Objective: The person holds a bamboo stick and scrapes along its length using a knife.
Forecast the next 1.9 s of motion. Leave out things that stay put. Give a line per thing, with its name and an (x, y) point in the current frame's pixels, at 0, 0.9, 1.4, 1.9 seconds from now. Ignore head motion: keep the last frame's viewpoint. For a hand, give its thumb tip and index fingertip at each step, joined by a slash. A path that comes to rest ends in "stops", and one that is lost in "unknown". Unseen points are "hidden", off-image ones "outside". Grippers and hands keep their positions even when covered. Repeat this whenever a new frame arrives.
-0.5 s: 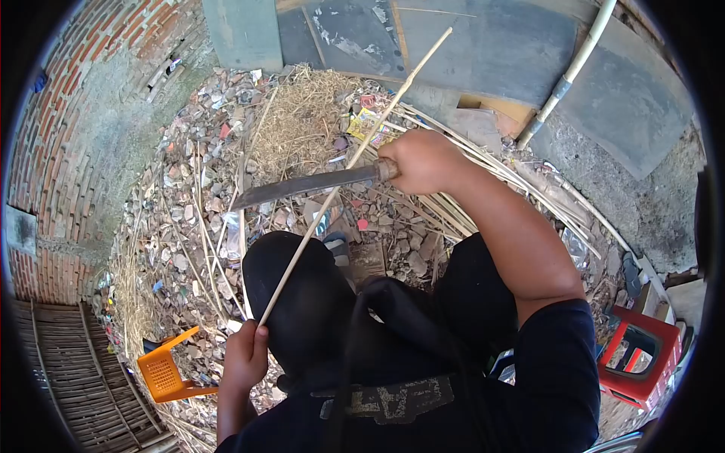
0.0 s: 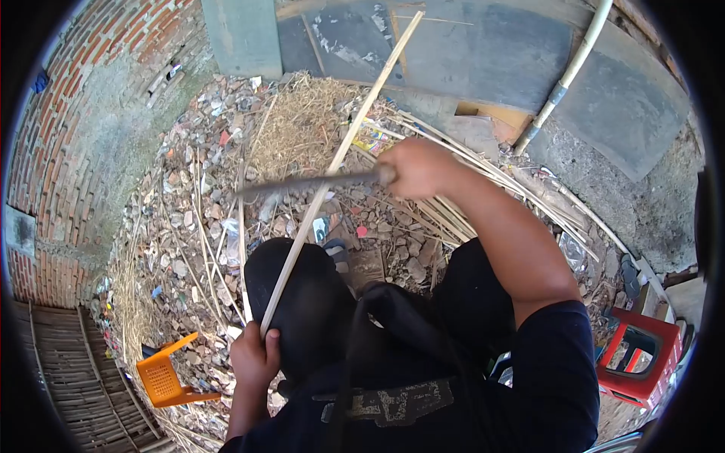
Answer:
long bamboo stick: (332, 172) (338, 187) (342, 187) (345, 191)
large machete knife: (317, 182) (360, 149) (389, 125) (398, 112)
left hand: (276, 329)/(261, 338) (266, 326)/(258, 337) (262, 321)/(254, 331) (261, 322)/(250, 331)
right hand: (395, 186)/(388, 179) (398, 171)/(397, 161) (417, 154)/(419, 149) (428, 143)/(423, 132)

